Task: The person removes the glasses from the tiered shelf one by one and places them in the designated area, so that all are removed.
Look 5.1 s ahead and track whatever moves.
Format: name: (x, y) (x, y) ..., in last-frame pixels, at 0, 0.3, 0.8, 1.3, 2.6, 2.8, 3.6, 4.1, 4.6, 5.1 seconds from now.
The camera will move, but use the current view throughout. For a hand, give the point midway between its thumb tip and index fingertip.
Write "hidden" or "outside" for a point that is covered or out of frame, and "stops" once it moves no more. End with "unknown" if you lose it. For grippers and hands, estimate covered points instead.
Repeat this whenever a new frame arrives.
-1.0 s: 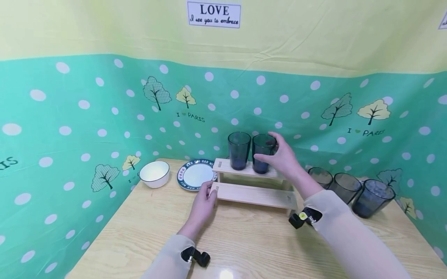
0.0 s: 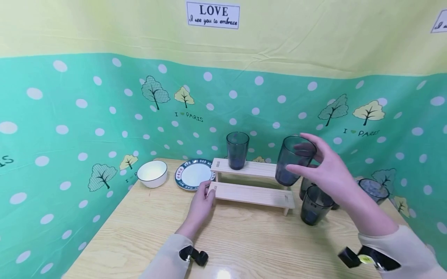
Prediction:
dark translucent drinking glass: (293, 161) (314, 170) (350, 184) (372, 198) (347, 209) stops
right hand: (294, 147) (316, 155) (357, 170) (378, 185) (351, 198) (349, 199) (348, 198) (335, 171) (281, 153) (252, 144)

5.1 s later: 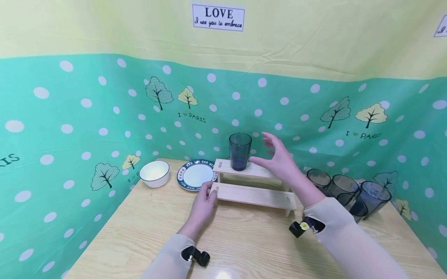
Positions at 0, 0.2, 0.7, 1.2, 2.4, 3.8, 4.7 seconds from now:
dark translucent drinking glass: (240, 152) (240, 152) (240, 151) (240, 152) (252, 155) (347, 180) (408, 202)
right hand: (255, 145) (250, 143) (242, 142) (239, 142) (251, 145) (351, 168) (421, 188)

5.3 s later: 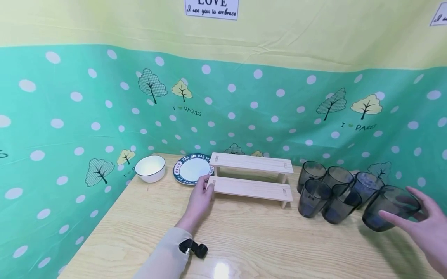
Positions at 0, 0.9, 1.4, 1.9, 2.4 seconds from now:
dark translucent drinking glass: (388, 208) (370, 212) stops
right hand: (401, 197) (377, 202) (376, 201) (380, 201) (381, 200)

